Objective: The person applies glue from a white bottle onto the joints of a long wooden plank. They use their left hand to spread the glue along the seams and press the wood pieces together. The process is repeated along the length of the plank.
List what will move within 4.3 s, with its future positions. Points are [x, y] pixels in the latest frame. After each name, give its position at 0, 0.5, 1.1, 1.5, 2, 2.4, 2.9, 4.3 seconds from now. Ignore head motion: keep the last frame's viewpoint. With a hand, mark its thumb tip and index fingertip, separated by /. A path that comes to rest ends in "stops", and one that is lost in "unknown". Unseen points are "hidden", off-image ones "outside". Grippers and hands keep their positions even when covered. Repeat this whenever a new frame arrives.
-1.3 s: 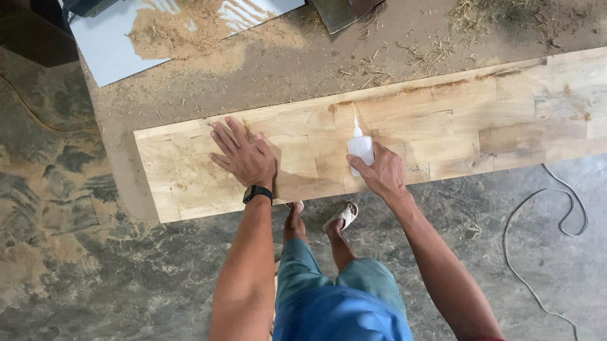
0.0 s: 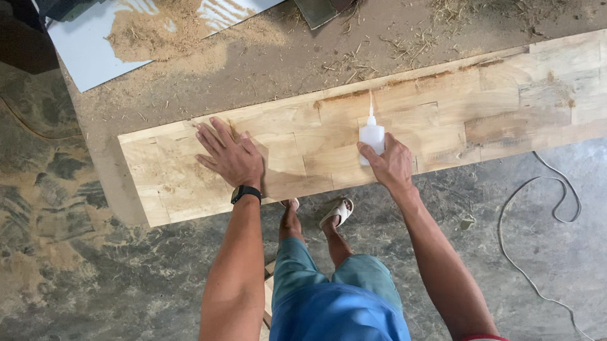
white glue bottle: [372, 141] [384, 136] [363, 142] [345, 145] [345, 154] [390, 153] [420, 136] [419, 125]
left hand: [245, 135]/[212, 120] [245, 135]/[211, 120] [244, 135]/[211, 120] [243, 136]/[212, 119] [242, 135]/[220, 118] [271, 149]/[264, 124] [176, 62]/[176, 59] [286, 135]/[284, 121]
right hand: [360, 143]/[377, 149] [370, 140]/[388, 146] [352, 145]/[370, 148] [332, 152]/[353, 150] [325, 167]/[342, 153] [363, 158]/[404, 151] [395, 128]/[441, 143] [394, 122]/[439, 134]

